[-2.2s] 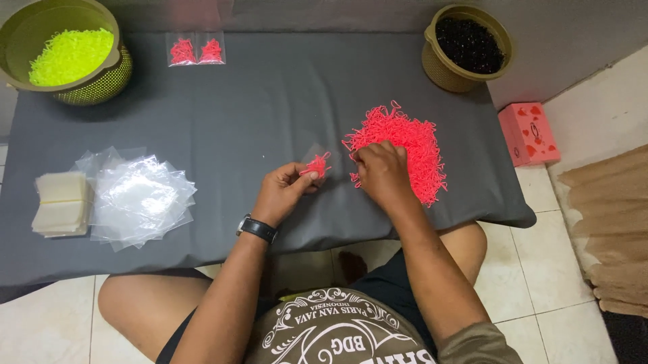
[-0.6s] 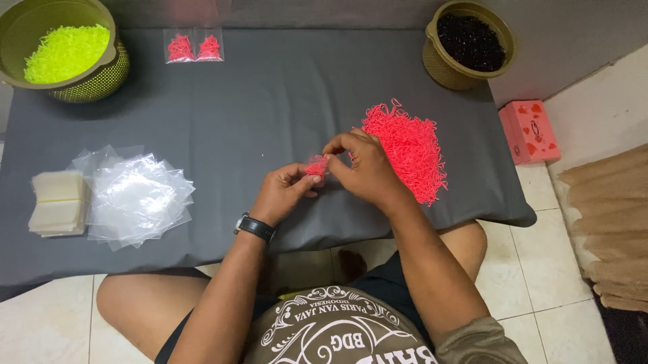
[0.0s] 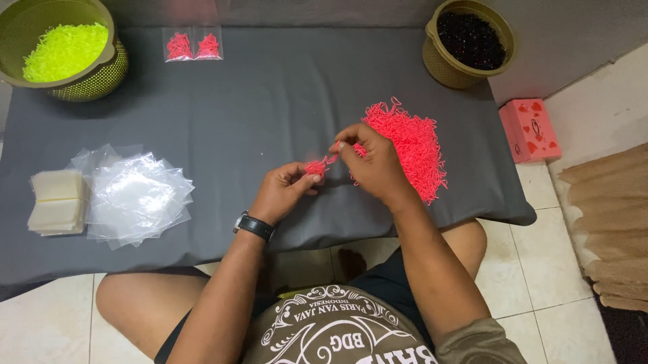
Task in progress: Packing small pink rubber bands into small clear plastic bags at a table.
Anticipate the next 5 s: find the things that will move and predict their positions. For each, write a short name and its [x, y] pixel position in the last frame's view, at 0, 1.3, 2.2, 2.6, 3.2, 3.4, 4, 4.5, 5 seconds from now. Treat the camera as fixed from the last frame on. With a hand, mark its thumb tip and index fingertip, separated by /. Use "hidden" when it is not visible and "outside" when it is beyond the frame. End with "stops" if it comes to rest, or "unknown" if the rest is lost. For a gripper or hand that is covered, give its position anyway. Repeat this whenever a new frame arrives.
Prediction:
small clear plastic bag of pink bands: [316, 167] [317, 166] [318, 167] [312, 169] [293, 154] [289, 152] [241, 69] [238, 49] [235, 35]
left hand: [319, 177]/[319, 169] [318, 177]/[318, 164] [318, 177]/[317, 164] [313, 172]/[313, 166] [303, 166]/[294, 148] [297, 162]/[289, 146] [246, 88]/[220, 47] [273, 97]/[258, 78] [274, 85]/[258, 63]
right hand: [337, 148]/[331, 144] [328, 156]/[324, 151] [330, 158]/[325, 152] [356, 147]/[351, 143] [319, 193]/[316, 178] stops

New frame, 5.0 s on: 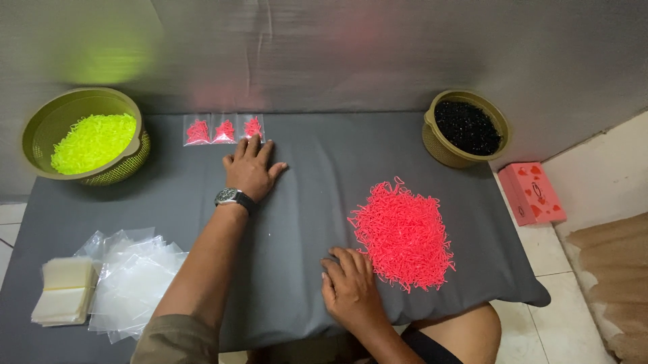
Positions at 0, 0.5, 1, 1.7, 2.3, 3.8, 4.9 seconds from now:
small clear plastic bag: hidden hidden hidden [168, 289] [278, 284] [323, 269] [320, 275]
left hand: [285, 163]/[271, 143] [280, 174]/[274, 155] [247, 274]/[241, 256] [162, 294]/[159, 281] [273, 279]/[267, 272] [320, 268]/[314, 268] outside
right hand: [326, 276]/[324, 263] [325, 273]/[325, 257] [320, 274]/[333, 247] [326, 277]/[330, 252] [315, 288]/[318, 261] [331, 276]/[331, 256] [331, 273]/[329, 271]

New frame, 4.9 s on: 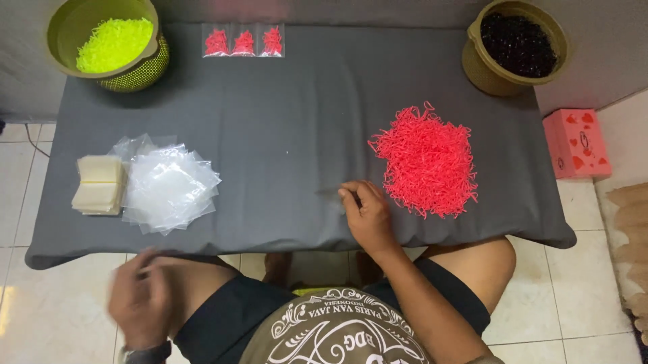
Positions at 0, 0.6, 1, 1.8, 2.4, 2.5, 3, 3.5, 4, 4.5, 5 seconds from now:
small clear plastic bag: [333, 193] [336, 199] [340, 187] [349, 182] [355, 186] [356, 183] [361, 172] [363, 170] [353, 165] [349, 166] [343, 163]
right hand: [344, 192]/[343, 191] [350, 190]/[356, 177] [350, 189]/[352, 187] [364, 186]/[365, 184] [357, 190]/[349, 187] [359, 186]/[351, 183] [368, 182]/[364, 167] [394, 165]/[398, 153] [388, 158]/[389, 154] [367, 159]/[359, 152] [261, 311]/[254, 304]

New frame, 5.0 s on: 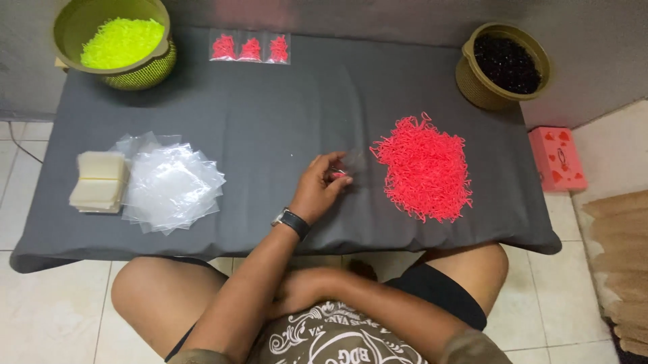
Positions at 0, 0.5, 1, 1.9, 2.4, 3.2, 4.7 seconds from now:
left hand: [348, 180]/[345, 156] [340, 177]/[333, 150] [344, 178]/[334, 147] [346, 178]/[344, 166] [346, 176]/[344, 163] [343, 176]/[333, 142] [348, 182]/[340, 146]
right hand: [268, 314]/[258, 308] [264, 305]/[273, 301] [402, 163]/[406, 154] [369, 165]/[365, 155] [367, 163]/[361, 154] [324, 256]/[312, 255] [406, 163]/[407, 158]

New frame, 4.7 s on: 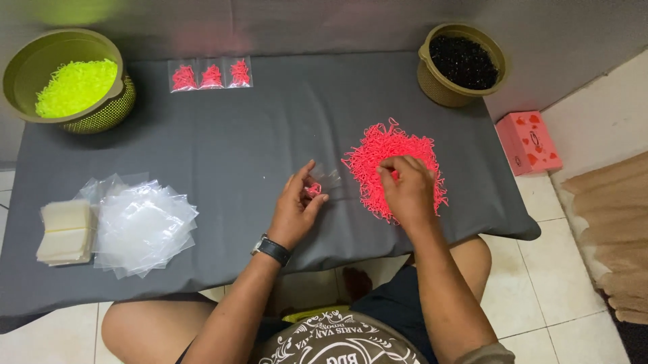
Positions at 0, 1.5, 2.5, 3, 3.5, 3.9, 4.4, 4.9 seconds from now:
small clear plastic bag: [321, 184] [328, 173] [326, 172] [336, 178] [329, 179] [327, 180] [332, 184] [334, 185]
left hand: [325, 198]/[312, 164] [332, 188]/[320, 151] [330, 187]/[316, 151] [335, 193]/[333, 158] [336, 194]/[326, 156] [334, 190]/[329, 167] [336, 192]/[334, 176] [336, 194]/[335, 178]
right hand: [379, 173]/[379, 169] [369, 164]/[368, 158] [376, 169]/[375, 161] [368, 169]/[366, 162] [340, 170]/[335, 163] [362, 158]/[357, 150] [380, 169]/[378, 161] [349, 175]/[346, 168]

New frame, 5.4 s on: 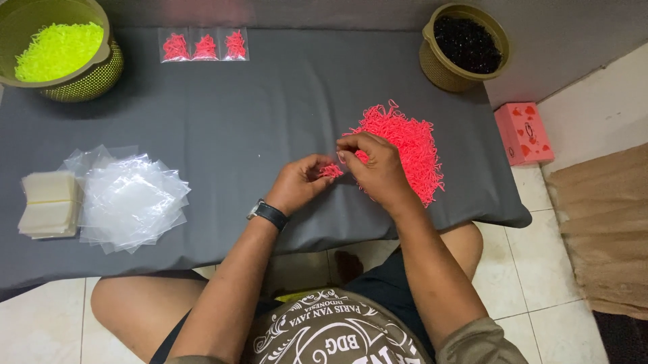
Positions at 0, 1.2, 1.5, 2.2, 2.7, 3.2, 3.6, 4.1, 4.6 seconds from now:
left hand: [335, 181]/[335, 161] [326, 178]/[330, 150] [327, 179]/[330, 150] [326, 180]/[330, 149] [326, 181]/[330, 150] [327, 182]/[331, 151] [325, 183]/[329, 151] [328, 179]/[327, 151] [327, 163]/[322, 160]
right hand: [343, 154]/[335, 144] [355, 174]/[349, 164] [362, 161]/[359, 149] [355, 148]/[349, 137] [378, 156]/[376, 149] [362, 152]/[362, 141] [338, 152]/[331, 146] [351, 154]/[336, 148] [356, 172]/[352, 166]

